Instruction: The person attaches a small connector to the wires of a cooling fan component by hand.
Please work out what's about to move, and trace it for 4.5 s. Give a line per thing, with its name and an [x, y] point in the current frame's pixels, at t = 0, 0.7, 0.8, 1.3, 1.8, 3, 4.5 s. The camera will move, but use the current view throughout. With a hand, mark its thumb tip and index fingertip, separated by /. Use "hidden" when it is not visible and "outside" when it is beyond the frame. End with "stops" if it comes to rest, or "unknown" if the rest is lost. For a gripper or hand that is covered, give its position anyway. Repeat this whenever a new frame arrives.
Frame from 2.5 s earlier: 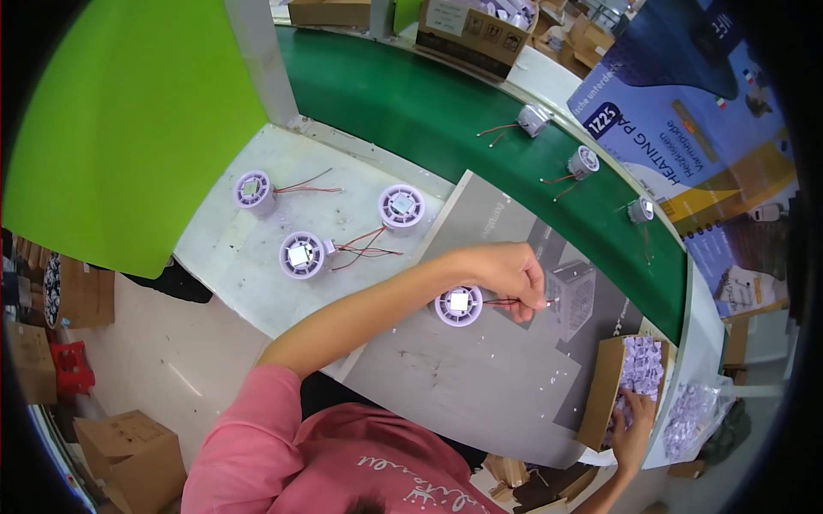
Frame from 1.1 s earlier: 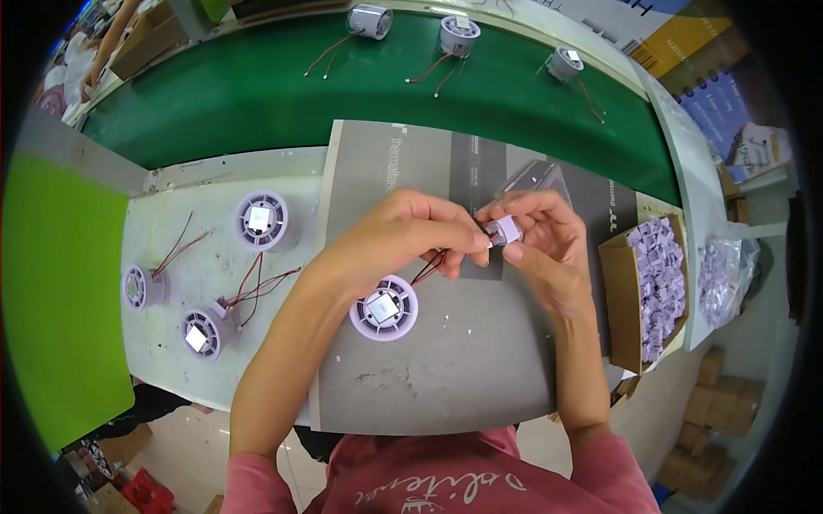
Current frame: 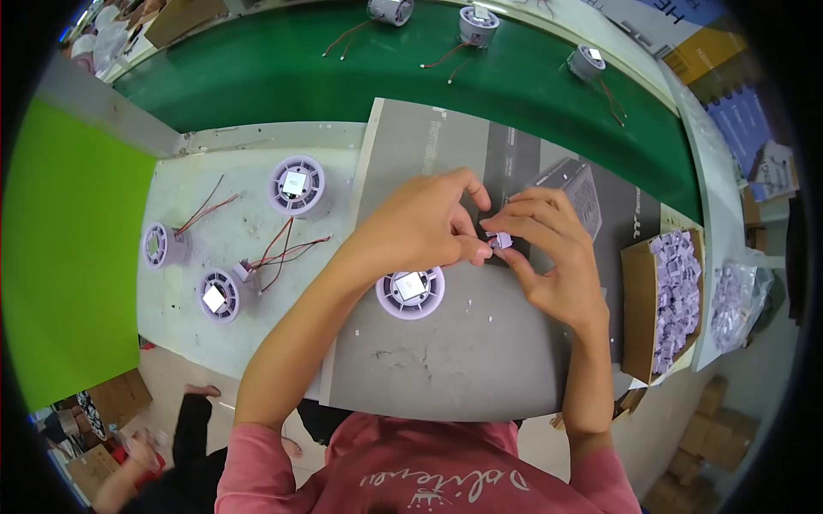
round lilac cooling fan with wires: [410, 288] [423, 268] [426, 265] [432, 253] [441, 255] [461, 241] [300, 330]
small lilac plastic connector: [500, 240] [475, 256] [472, 251] [458, 233] [470, 226] [502, 242] [182, 73]
left hand: [486, 256]/[474, 212] [428, 305]/[442, 238] [435, 302]/[443, 236] [438, 296]/[447, 224] [450, 282]/[463, 213] [449, 275]/[486, 230] [274, 31]/[290, 21]
right hand: [508, 254]/[497, 220] [477, 272]/[475, 242] [480, 269]/[477, 247] [483, 259]/[479, 234] [504, 243]/[507, 222] [501, 253]/[501, 245] [481, 288]/[491, 281]

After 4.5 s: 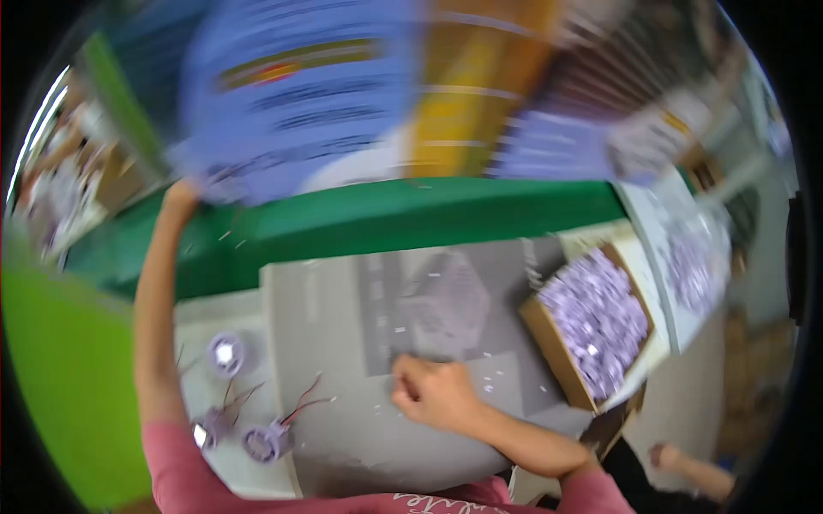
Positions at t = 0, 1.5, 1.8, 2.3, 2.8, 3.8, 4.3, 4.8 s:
round lilac cooling fan with wires: [265, 443] [173, 398] [154, 258] [125, 280] stops
round lilac cooling fan with wires: [208, 430] [208, 430] [208, 430] [216, 420] [164, 204] [138, 243] stops
round lilac cooling fan with wires: [228, 353] [228, 353] [228, 353] [228, 353] [228, 353] [228, 353] [209, 337] [206, 375]
round lilac cooling fan with wires: hidden [184, 493] [251, 487] [220, 473] [240, 458] hidden hidden hidden
round lilac cooling fan with wires: [292, 198] [292, 198] [292, 198] [292, 198] [292, 198] [271, 312] [304, 410] [297, 412]
left hand: [199, 193]/[210, 181] [225, 504]/[184, 468] [277, 494]/[244, 465] [252, 476]/[216, 461] [270, 461]/[234, 437] [226, 413]/[194, 350] [239, 353]/[200, 323] [231, 364]/[192, 377]
right hand: [401, 386]/[405, 379] [251, 408]/[197, 346] [180, 268]/[164, 233] [250, 446]/[209, 434] [162, 225]/[160, 195] [278, 349]/[226, 303] [325, 433]/[282, 400] [570, 357]/[576, 342]

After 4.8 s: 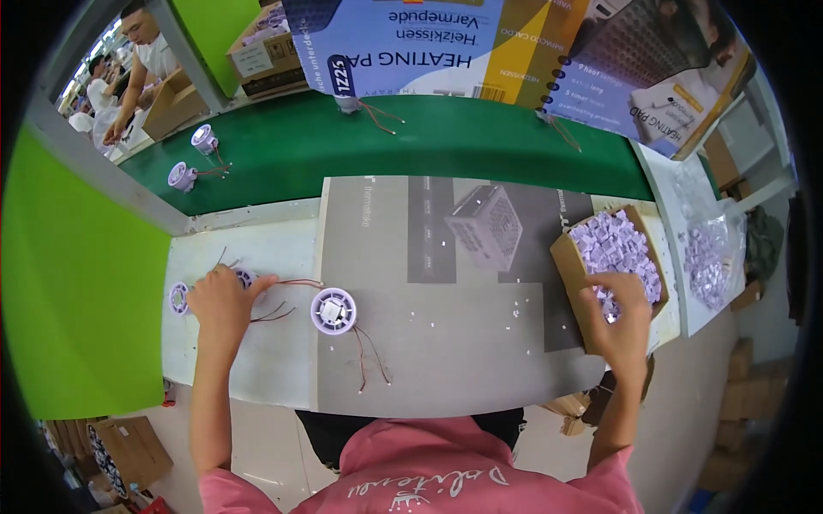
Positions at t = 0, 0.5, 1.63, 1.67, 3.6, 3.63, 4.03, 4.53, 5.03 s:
round lilac cooling fan with wires: [347, 102] [337, 106] [373, 336] [374, 336] [395, 350] [394, 350] [403, 360] [400, 347] [403, 351]
left hand: [267, 274]/[224, 285] [331, 119]/[337, 95] [433, 329]/[433, 318] [437, 325]/[438, 316] [456, 278]/[455, 287] [457, 278]/[455, 288] [454, 287]/[448, 287] [444, 273]/[439, 263] [441, 291]/[439, 286]
right hand: [588, 295]/[594, 281] [593, 307]/[599, 294] [489, 280]/[467, 245] [490, 277]/[469, 244] [476, 281]/[465, 256] [476, 281]/[466, 256] [473, 278]/[463, 276] [467, 289]/[457, 267] [464, 289]/[454, 272]

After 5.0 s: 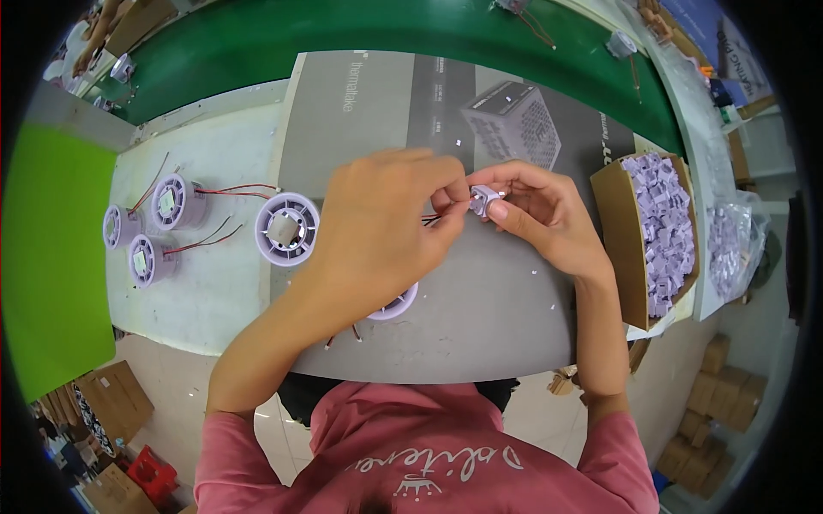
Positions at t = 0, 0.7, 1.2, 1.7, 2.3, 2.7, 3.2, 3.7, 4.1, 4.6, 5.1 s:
round lilac cooling fan with wires: [391, 296] [398, 292] [403, 276] [417, 264] [436, 248] [460, 221] [473, 218] [483, 215] [538, 216] [248, 31] [172, 53]
small lilac plastic connector: [484, 200] [482, 206] [466, 218] [460, 237] [485, 224] [510, 196] [520, 203] [530, 188] [576, 198] [281, 10] [248, 17]
left hand: [452, 206]/[451, 198] [427, 228]/[421, 217] [420, 312]/[397, 228] [416, 265]/[435, 221] [421, 290]/[443, 213] [451, 275]/[467, 183] [457, 274]/[493, 179] [496, 249]/[514, 158] [497, 240]/[528, 170] [256, 66]/[256, 13] [310, 1]/outside
right hand: [487, 208]/[472, 181] [482, 226]/[473, 196] [466, 241]/[450, 198] [460, 256]/[445, 206] [471, 244]/[476, 187] [508, 219]/[507, 201] [522, 229]/[521, 214] [541, 201]/[558, 175] [550, 214]/[572, 217] [650, 247]/[660, 231] [649, 248]/[654, 228]

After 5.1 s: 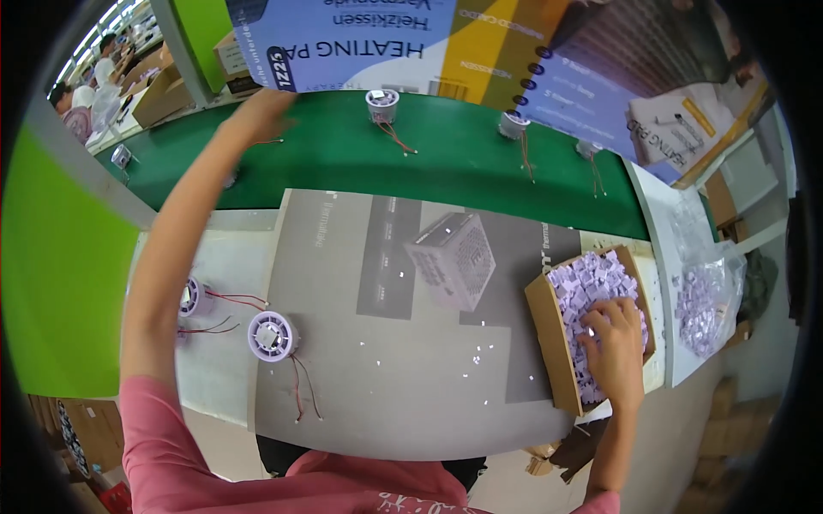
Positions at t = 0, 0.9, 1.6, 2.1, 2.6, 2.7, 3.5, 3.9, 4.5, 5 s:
round lilac cooling fan with wires: [382, 104] hidden [323, 381] [319, 367] [309, 362] [310, 362] [314, 359] [320, 372] stops
small lilac plastic connector: [231, 172] [191, 181] stops
small lilac plastic connector: hidden hidden [447, 283] [444, 292] [427, 305] [426, 308] [426, 318] [436, 316] [446, 315] [441, 321]
left hand: [291, 124]/[296, 91] [380, 369]/[386, 327] [386, 340]/[412, 335] [411, 325]/[412, 329] [408, 316]/[405, 326] [407, 321]/[406, 328] [412, 334]/[396, 283] [419, 339]/[416, 282] [421, 319]/[399, 278] [425, 319]/[396, 272]
right hand: [591, 336]/[593, 318] [598, 331]/[594, 311] [457, 299]/[437, 257] [453, 295]/[438, 273] [429, 316]/[423, 284] [428, 319]/[419, 287] [426, 330]/[420, 297] [437, 331]/[436, 297] [441, 326]/[443, 302] [435, 332]/[439, 304]

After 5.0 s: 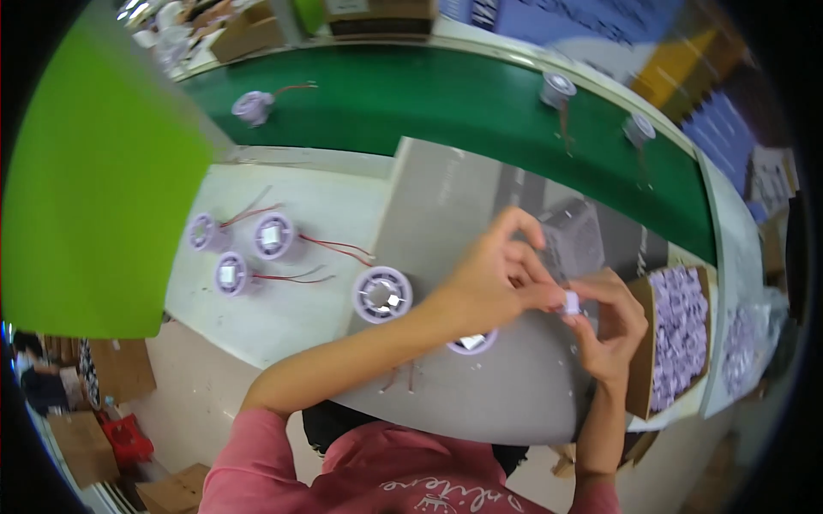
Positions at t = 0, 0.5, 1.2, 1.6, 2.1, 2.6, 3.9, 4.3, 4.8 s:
round lilac cooling fan with wires: [472, 337] [473, 335] hidden hidden hidden [474, 321] [485, 325] [496, 325] [493, 329]
small lilac plastic connector: [571, 303] [557, 301] [559, 298] [560, 306] [539, 313] [512, 328] [523, 319] [538, 325] [529, 325]
left hand: [560, 298]/[538, 246] [556, 292]/[529, 251] [541, 308]/[541, 293] [540, 309]/[536, 312] [522, 333]/[520, 300] [477, 337]/[488, 314] [500, 359]/[509, 295] [510, 372]/[528, 296] [502, 363]/[535, 290]
right hand: [561, 313]/[575, 285] [550, 315]/[564, 286] [561, 311]/[567, 285] [559, 318]/[569, 292] [544, 327]/[549, 301] [516, 344]/[517, 312] [531, 333]/[533, 312] [540, 343]/[542, 319] [536, 341]/[533, 318]

